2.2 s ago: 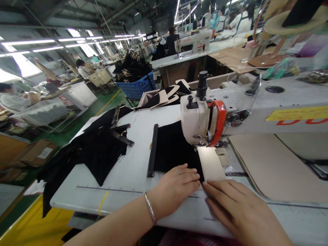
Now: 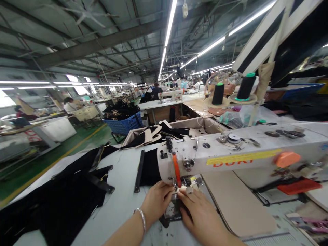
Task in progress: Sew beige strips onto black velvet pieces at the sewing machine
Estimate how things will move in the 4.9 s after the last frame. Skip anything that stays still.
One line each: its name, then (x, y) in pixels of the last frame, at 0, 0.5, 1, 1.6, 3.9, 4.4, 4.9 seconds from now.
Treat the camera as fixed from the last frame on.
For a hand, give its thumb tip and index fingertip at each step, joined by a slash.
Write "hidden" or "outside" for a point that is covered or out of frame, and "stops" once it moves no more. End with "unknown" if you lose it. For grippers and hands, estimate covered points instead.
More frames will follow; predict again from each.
black velvet piece with zipper: (149, 168) (142, 145) (145, 140) stops
beige panel: (183, 189) (155, 143) (155, 135) stops
beige panel: (238, 204) (238, 204) (238, 204) (228, 192) (190, 242) outside outside
black velvet piece with zipper: (72, 208) (72, 208) (72, 208) (72, 208) (66, 202) (116, 218) outside
left hand: (172, 194)/(178, 191) (145, 161)/(150, 159) (148, 184)/(147, 169) (148, 203)/(152, 192) (105, 194)/(111, 193) (103, 163)/(104, 162) (153, 200)/(151, 196)
right hand: (187, 208)/(179, 195) (188, 206)/(181, 193) (216, 218)/(213, 192) (239, 225)/(229, 193) (198, 220)/(189, 207) (186, 214)/(178, 200) (187, 211)/(180, 199)

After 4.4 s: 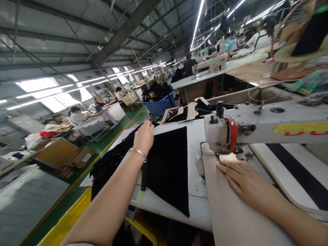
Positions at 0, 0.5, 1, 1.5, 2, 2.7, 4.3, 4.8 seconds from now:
beige panel: (233, 205) (236, 208) (239, 210) (255, 210) (254, 210) (253, 210) hidden hidden
black velvet piece with zipper: (167, 167) (179, 197) (156, 195) (210, 209) (210, 210) (207, 208) (207, 205) (204, 187)
left hand: (155, 128)/(155, 128) (194, 163)/(192, 160) (162, 138)/(166, 137) (215, 164)/(215, 163) (215, 160)/(215, 159) (216, 171)/(221, 166) (228, 203)/(235, 191) (227, 195)/(233, 184)

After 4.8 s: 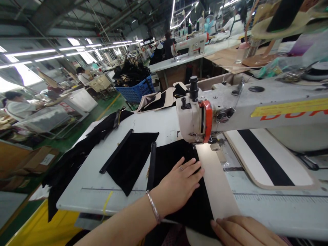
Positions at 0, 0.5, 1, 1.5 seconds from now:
beige panel: hidden (212, 171) (209, 163) (206, 152)
black velvet piece with zipper: (178, 181) (176, 162) (174, 149) (172, 136)
left hand: (200, 187)/(206, 173) (199, 207)/(205, 206) (196, 185)/(201, 182) (192, 166)/(197, 164)

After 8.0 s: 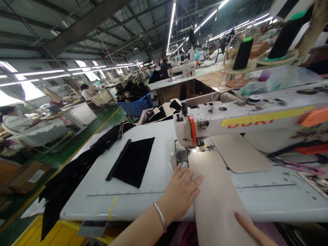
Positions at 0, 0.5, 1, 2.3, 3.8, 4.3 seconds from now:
black velvet piece with zipper: (132, 161) (132, 161) (132, 161) (182, 199) (182, 195) (181, 196)
beige panel with black stripe: (218, 198) (204, 195) hidden (216, 201) (217, 202) (213, 192)
left hand: (200, 192)/(205, 178) (194, 175)/(198, 163) (168, 149)/(172, 145) (185, 156)/(187, 155) (187, 153)/(188, 153) (187, 164)/(192, 159)

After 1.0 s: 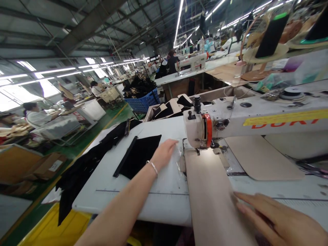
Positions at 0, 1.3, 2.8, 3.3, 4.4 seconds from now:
black velvet piece with zipper: (137, 155) (191, 205) (190, 200) stops
beige panel with black stripe: hidden (230, 211) (231, 212) (226, 200) (227, 204)
left hand: (175, 148)/(179, 144) (194, 157)/(195, 156) (195, 154)/(197, 154) (196, 166)/(201, 161) (198, 176)/(203, 167)

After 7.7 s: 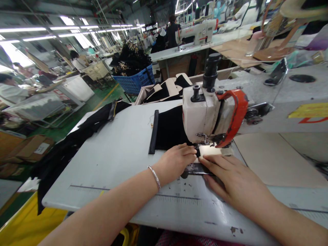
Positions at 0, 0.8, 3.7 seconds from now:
black velvet piece with zipper: (169, 130) (167, 124) (173, 84)
beige panel with black stripe: (209, 151) (205, 149) (188, 85)
left hand: (192, 161)/(197, 161) (189, 149)/(195, 150) (126, 114)/(114, 104)
right hand: (208, 176)/(201, 161) (206, 164)/(201, 152) unknown

